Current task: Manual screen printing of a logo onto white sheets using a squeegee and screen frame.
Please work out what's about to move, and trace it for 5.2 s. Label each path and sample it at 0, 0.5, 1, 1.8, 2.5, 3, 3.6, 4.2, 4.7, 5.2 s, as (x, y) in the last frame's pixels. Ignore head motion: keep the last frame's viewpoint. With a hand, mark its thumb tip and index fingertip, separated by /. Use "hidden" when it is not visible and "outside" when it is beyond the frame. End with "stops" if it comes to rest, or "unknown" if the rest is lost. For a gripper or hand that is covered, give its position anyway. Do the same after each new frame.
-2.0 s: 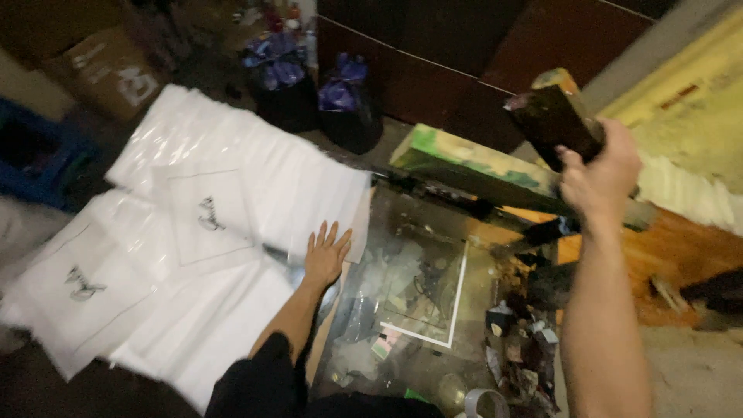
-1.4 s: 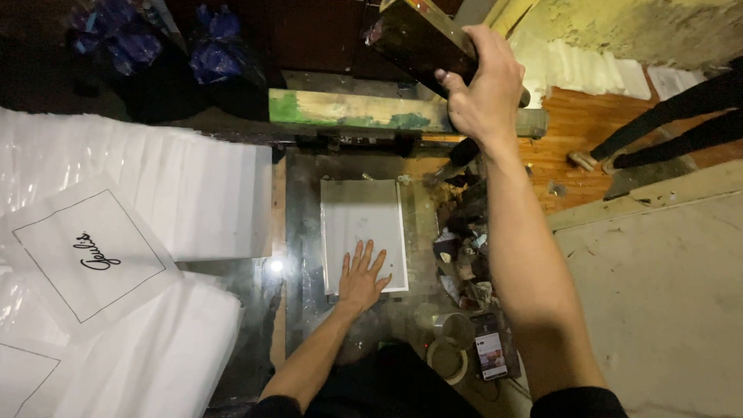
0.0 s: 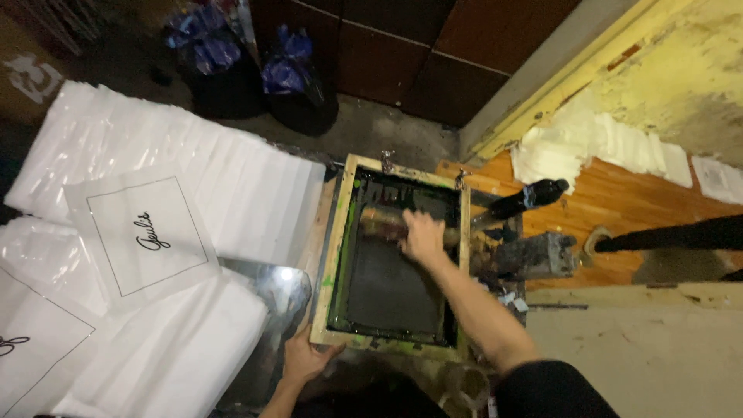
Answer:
wooden squeegee: (406, 228) (398, 316) (409, 186) (422, 187) stops
wooden screen printing frame: (398, 258) (394, 249) (397, 263) (395, 261) (396, 258) (397, 261) (396, 259) (396, 261) (399, 260) (435, 205)
ink-stained grey plastic bottle: (534, 257) (534, 257) (534, 257) (534, 257) (491, 240) (479, 226) (495, 227) (530, 250) (533, 243) (533, 243)
left hand: (342, 343)/(326, 328) (341, 342)/(314, 343) (338, 349)/(311, 347) (336, 346)/(310, 326) (342, 340)/(316, 343) (344, 340)/(317, 343) (341, 341)/(316, 344) (337, 341)/(315, 335) (338, 341)/(319, 340) (351, 278)/(344, 274)
right hand: (403, 246)/(407, 219) (403, 326)/(399, 305) (410, 211)/(407, 188) (512, 261)/(561, 288) (478, 250)/(491, 220) (464, 225)/(461, 202) (493, 247)/(510, 222) (521, 253)/(561, 264) (518, 265)/(558, 272) (524, 200)/(537, 196)

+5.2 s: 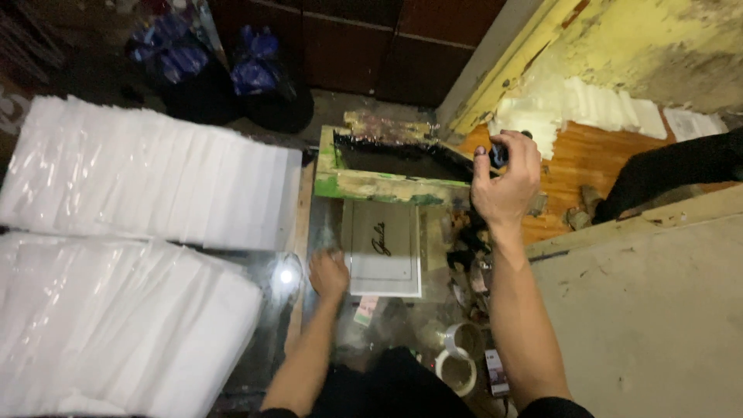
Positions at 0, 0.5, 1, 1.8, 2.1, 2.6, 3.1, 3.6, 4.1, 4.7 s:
wooden squeegee: (389, 127) (389, 127) (389, 127) (389, 127) (389, 127) (389, 127) (385, 154) (389, 187) (387, 172) (392, 161)
wooden screen printing frame: (401, 165) (406, 163) (412, 166) (404, 149) (402, 146) (396, 193) (382, 238) stops
white plastic sheet: (382, 244) (202, 239) (65, 259) stops
white plastic sheet: hidden hidden (206, 334) (381, 244) (379, 244) (384, 280) hidden hidden hidden hidden
left hand: (338, 255)/(331, 253) (164, 278)/(168, 292) (225, 344)/(226, 319) (407, 250)/(395, 223) (407, 248)/(393, 223) (367, 282)/(352, 262) (339, 325)/(327, 318) (338, 325)/(322, 320) (336, 323)/(323, 317) (338, 324)/(325, 315)
right hand: (481, 149)/(492, 143) (501, 141)/(501, 134) (502, 133)/(505, 132) (487, 125)/(489, 127) (486, 121)/(487, 125) (458, 213)/(458, 209) (388, 158)/(390, 136) (394, 200)/(388, 181) (397, 186)/(389, 168) (401, 173)/(396, 161)

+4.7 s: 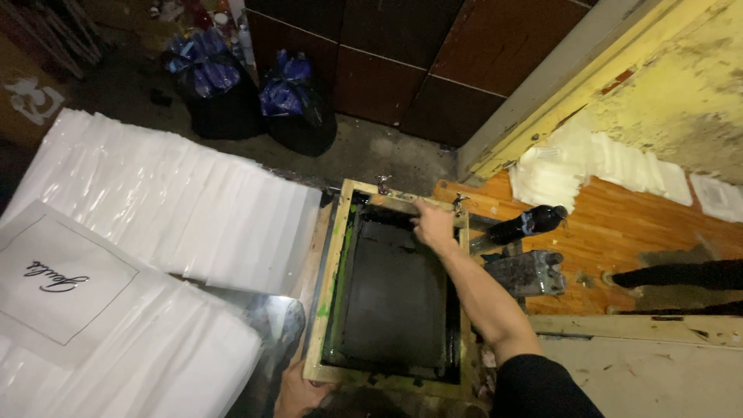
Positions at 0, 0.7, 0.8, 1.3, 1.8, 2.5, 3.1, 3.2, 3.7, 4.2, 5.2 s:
wooden squeegee: (414, 211) (410, 238) (409, 229) (413, 219) (411, 206) (410, 328) (419, 286) (420, 245) (394, 343) (407, 223) (396, 300)
left hand: (337, 378)/(324, 364) (338, 379)/(321, 372) (336, 379)/(319, 366) (336, 378)/(321, 369) (339, 378)/(321, 368) (341, 375)/(322, 361) (340, 377)/(330, 364) (339, 379)/(329, 365) (338, 380)/(330, 368) (340, 381)/(326, 368) (332, 380)/(309, 381)
right hand: (422, 223)/(418, 209) (416, 251)/(412, 228) (409, 244)/(408, 220) (418, 230)/(415, 214) (413, 218)/(409, 200) (424, 338)/(419, 324) (430, 302)/(419, 279) (427, 262)/(419, 238) (412, 345)/(395, 325) (407, 239)/(404, 221) (402, 312)/(398, 289)

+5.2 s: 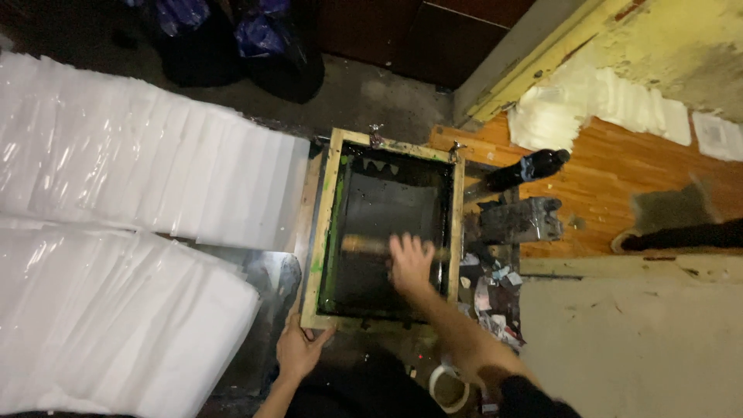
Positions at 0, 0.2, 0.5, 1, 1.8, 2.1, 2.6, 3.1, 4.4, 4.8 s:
wooden squeegee: (392, 250) (400, 175) (404, 250) (523, 151) (527, 131) (526, 131) (520, 139) (510, 135) (409, 183) (406, 268)
wooden screen printing frame: (385, 232) (388, 232) (396, 237) (454, 185) (432, 177) (435, 181) (451, 179) (449, 175) (392, 237) (390, 228)
white plastic sheet: hidden hidden hidden (389, 248) (106, 269) (112, 270) hidden hidden hidden hidden
white plastic sheet: hidden hidden hidden hidden hidden (227, 334) (374, 258) (384, 242) hidden hidden
left hand: (332, 326)/(309, 328) (331, 323)/(309, 328) (342, 323)/(320, 320) (341, 254)/(336, 253) (152, 336)/(143, 304) (254, 352)/(257, 321) (414, 270)/(406, 248) (423, 257)/(417, 234) (336, 325)/(309, 291) (338, 323)/(315, 307)
right hand: (398, 261)/(394, 238) (397, 194)/(398, 171) (406, 258)/(406, 234) (528, 188)/(546, 144) (539, 159)/(555, 141) (536, 166)/(555, 132) (526, 175)/(552, 135) (524, 171)/(544, 134) (405, 202)/(409, 170) (403, 290)/(404, 258)

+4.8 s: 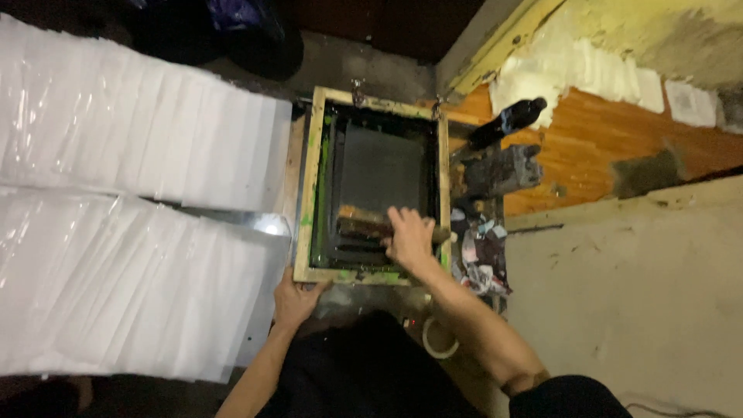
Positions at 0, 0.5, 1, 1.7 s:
wooden squeegee: (392, 226) (379, 182) (403, 229) (510, 38)
wooden screen printing frame: (375, 188) (375, 196) (384, 186) (449, 102)
left hand: (328, 282)/(306, 269) (322, 288)/(299, 282) (336, 269)/(316, 263) (311, 225)/(308, 230)
right hand: (391, 249)/(390, 217) (383, 188)/(378, 169) (406, 235)/(404, 212) (515, 81)/(532, 36)

